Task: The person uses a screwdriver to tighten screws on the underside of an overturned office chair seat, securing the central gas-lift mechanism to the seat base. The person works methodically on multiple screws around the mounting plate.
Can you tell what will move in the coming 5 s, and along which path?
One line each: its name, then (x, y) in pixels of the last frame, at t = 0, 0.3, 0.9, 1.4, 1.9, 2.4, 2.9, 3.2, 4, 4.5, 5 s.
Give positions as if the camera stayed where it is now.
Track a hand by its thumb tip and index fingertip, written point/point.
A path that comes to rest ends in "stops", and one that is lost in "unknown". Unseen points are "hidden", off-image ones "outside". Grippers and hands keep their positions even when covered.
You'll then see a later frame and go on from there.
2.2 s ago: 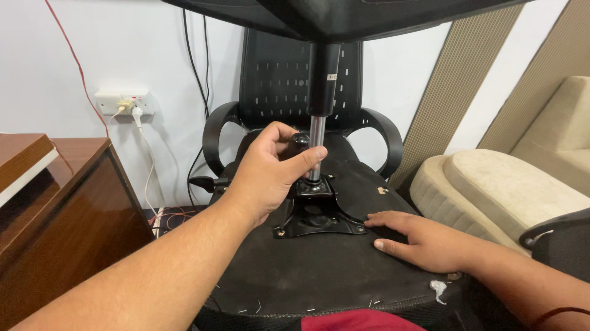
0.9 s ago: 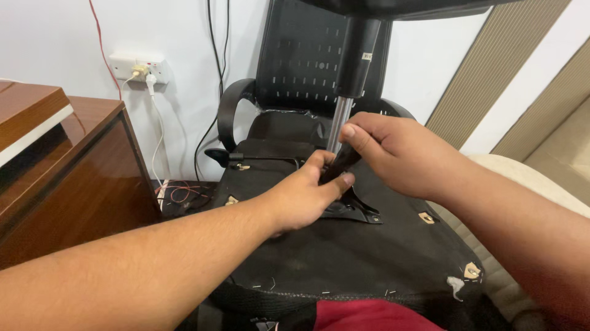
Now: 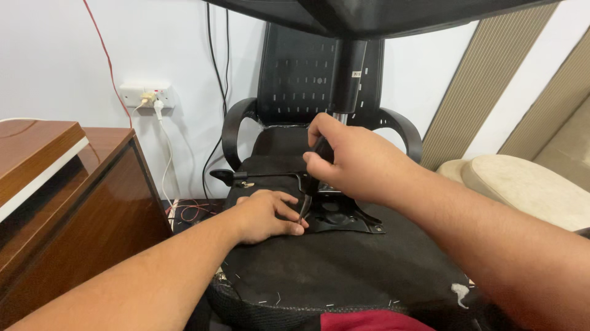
right hand: (307, 163)/(319, 145) (299, 151)/(310, 135) (304, 163)/(306, 139) (312, 159)/(318, 138) (310, 163)/(319, 141) (308, 164)/(313, 143) (312, 164)/(319, 145) (302, 151)/(310, 140) (296, 152)/(309, 149) (299, 154)/(312, 148) (300, 142)/(313, 142)

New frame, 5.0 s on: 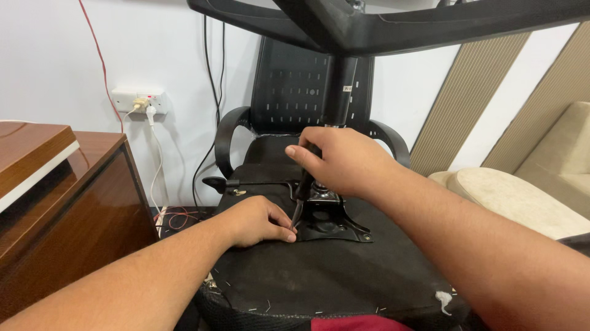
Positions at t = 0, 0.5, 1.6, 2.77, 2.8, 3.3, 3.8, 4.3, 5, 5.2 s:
black-handled screwdriver: (305, 185) (304, 186) (303, 186) (308, 186) (308, 186) (306, 184) (309, 182) (318, 182) (324, 193) (325, 193)
left hand: (291, 241)/(291, 234) (290, 241)/(291, 235) (291, 241)/(291, 234) (292, 241)/(292, 233) (292, 241)/(292, 233) (291, 240)/(291, 234) (290, 237)/(289, 233) (283, 240)/(286, 235) (271, 265)/(279, 246) (270, 268)/(279, 246)
right hand: (289, 152)/(302, 151) (299, 163)/(302, 153) (288, 158)/(303, 154) (301, 158)/(307, 155) (302, 158)/(308, 155) (309, 162)/(308, 153) (308, 157)/(315, 153) (318, 156)/(326, 152) (332, 165)/(338, 165) (333, 164)/(338, 161)

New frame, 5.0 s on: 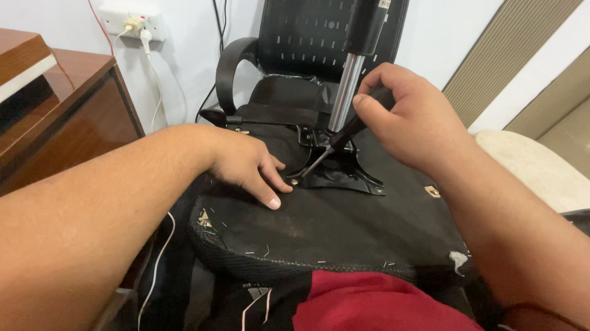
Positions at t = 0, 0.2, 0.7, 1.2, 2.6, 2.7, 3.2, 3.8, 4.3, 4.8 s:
black-handled screwdriver: (344, 135) (346, 135) (346, 135) (329, 134) (312, 126) (311, 125) (311, 121) (311, 124) stops
left hand: (275, 212)/(284, 193) (274, 215)/(285, 194) (274, 216)/(285, 192) (280, 192)/(281, 181) (299, 175)/(299, 177) (297, 180)/(291, 182) (295, 184)/(296, 181) stops
right hand: (359, 101)/(366, 102) (361, 99)/(367, 97) (364, 102)/(372, 99) (342, 103)/(345, 96) (307, 92)/(316, 68) (305, 92)/(312, 69) (311, 93)/(308, 68) (307, 91)/(309, 70) (308, 89)/(315, 76) (302, 88)/(318, 73)

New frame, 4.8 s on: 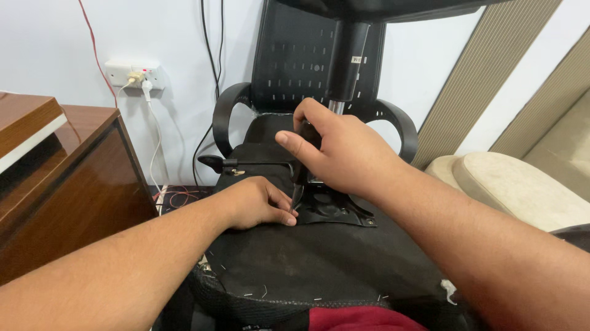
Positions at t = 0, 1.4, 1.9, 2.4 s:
right hand: (287, 141)/(301, 125) (302, 145)/(307, 128) (316, 141)/(313, 134) (308, 148)/(305, 126)

